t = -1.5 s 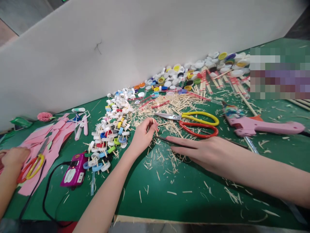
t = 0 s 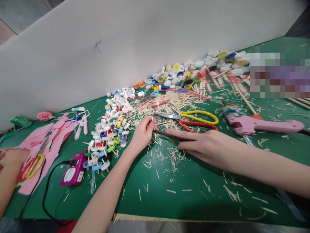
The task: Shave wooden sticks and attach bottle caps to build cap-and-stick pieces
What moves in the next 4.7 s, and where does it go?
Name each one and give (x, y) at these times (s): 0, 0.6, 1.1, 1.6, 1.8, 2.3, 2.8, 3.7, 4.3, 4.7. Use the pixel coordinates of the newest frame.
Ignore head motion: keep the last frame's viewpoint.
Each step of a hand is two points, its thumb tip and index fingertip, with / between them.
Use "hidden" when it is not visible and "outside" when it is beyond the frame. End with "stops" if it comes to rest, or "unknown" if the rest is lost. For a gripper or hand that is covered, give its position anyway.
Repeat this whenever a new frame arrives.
red and black utility knife: (181, 139) (183, 147) (182, 144) (183, 145) (184, 146) (182, 145) (182, 141) (182, 140) (181, 141) (181, 143)
right hand: (191, 148)/(186, 153) (194, 153)/(189, 158) (192, 150)/(181, 152) (194, 152)/(186, 157) (193, 152)/(188, 159) (192, 151)/(188, 160) (193, 146)/(180, 149) (190, 145)/(181, 150) (191, 146)/(180, 149) (193, 147)/(181, 149)

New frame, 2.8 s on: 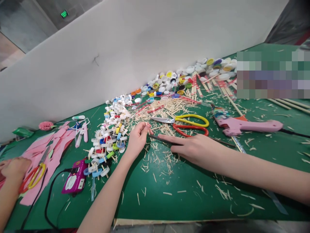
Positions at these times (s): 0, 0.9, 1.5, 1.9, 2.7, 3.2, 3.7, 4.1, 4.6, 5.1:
right hand: (186, 148)/(174, 152) (182, 148)/(175, 153) (183, 149)/(174, 152) (185, 150)/(175, 152) (181, 151)/(173, 154) (185, 152)/(176, 155) (181, 149)/(173, 153) (186, 153)/(176, 155) (184, 149)/(173, 152) (182, 151)/(179, 158)

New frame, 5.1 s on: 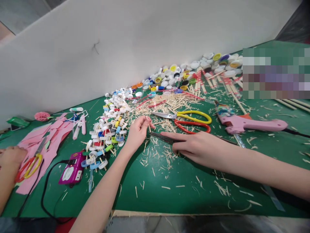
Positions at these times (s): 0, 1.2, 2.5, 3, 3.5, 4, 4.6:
red and black utility knife: (174, 142) (174, 140) (176, 140) (175, 140) (186, 140) (189, 140) (186, 141)
short wooden stick: (149, 126) (150, 125) (149, 126) (150, 126) (146, 124) (144, 120) (144, 120)
left hand: (149, 119)/(151, 123) (150, 120)/(152, 125) (149, 120)/(152, 124) (150, 121)/(153, 124) (146, 118)/(149, 121) (146, 117)/(144, 119) (144, 117)/(143, 118)
right hand: (183, 147)/(179, 154) (180, 146)/(174, 148) (183, 146)/(178, 151) (184, 144)/(178, 147) (188, 144)/(185, 151) (183, 141)/(171, 140) (182, 134)/(171, 126)

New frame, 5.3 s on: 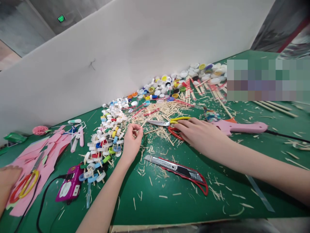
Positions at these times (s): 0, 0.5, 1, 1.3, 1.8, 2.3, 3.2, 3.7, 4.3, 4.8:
scissors with one yellow and one red handle: (172, 124) (172, 125) (174, 120) (183, 120) (177, 131) (176, 132) (174, 135) (176, 138) stops
short wooden stick: (142, 127) (143, 126) (138, 123) (137, 120) (139, 119) (143, 124) hidden hidden hidden hidden
left hand: (142, 129)/(139, 130) (141, 128)/(140, 129) (137, 126)/(136, 124) (137, 126)/(137, 124) (140, 126)/(137, 124) (143, 128)/(143, 126) (151, 135)/(155, 140) (152, 137)/(157, 139) (155, 135)/(156, 145) (153, 136)/(157, 143)
right hand: (183, 132)/(175, 127) (179, 127)/(173, 122) (171, 123)/(177, 126) (179, 116)/(182, 134) (170, 144)/(172, 137) (168, 144)/(174, 134) (169, 150)/(173, 135) (169, 142)/(181, 141) (171, 145)/(180, 139) (173, 142)/(182, 140)

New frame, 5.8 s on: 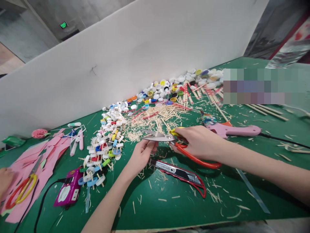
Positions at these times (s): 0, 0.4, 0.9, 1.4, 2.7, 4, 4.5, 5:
scissors with one yellow and one red handle: (176, 140) (173, 136) (175, 129) (166, 133) stops
left hand: (155, 139)/(157, 147) (149, 136)/(152, 140) (122, 127)/(127, 132) (137, 133)/(139, 134) (158, 147)/(159, 148) (161, 146)/(158, 152) (159, 144)/(158, 149) (150, 139)/(150, 140)
right hand: (171, 144)/(180, 141) (166, 148)/(175, 138) (168, 143)/(173, 130) (170, 138)/(167, 133) (170, 145)/(170, 149) (170, 145)/(170, 148) (170, 143)/(171, 149) (171, 137)/(167, 137)

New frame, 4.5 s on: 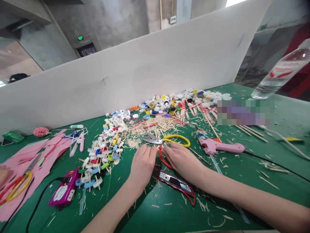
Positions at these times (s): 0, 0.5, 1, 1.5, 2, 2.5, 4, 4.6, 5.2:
small yellow-orange bottle cap: hidden hidden hidden hidden hidden hidden (155, 117) (143, 149) (151, 155)
left hand: (156, 152)/(155, 156) (148, 146)/(148, 148) (149, 149)/(149, 146) (140, 141)/(139, 140) (132, 131)/(131, 131) (148, 118)/(146, 118) (158, 119)/(154, 116) (143, 151)/(142, 146) (151, 157)/(150, 152)
right hand: (166, 153)/(166, 158) (166, 147)/(163, 146) (166, 147)/(164, 148) (166, 148)/(163, 149) (166, 153)/(164, 153) (170, 153)/(169, 156) (170, 150)/(168, 154) (164, 163)/(162, 165) (193, 163)/(187, 157)

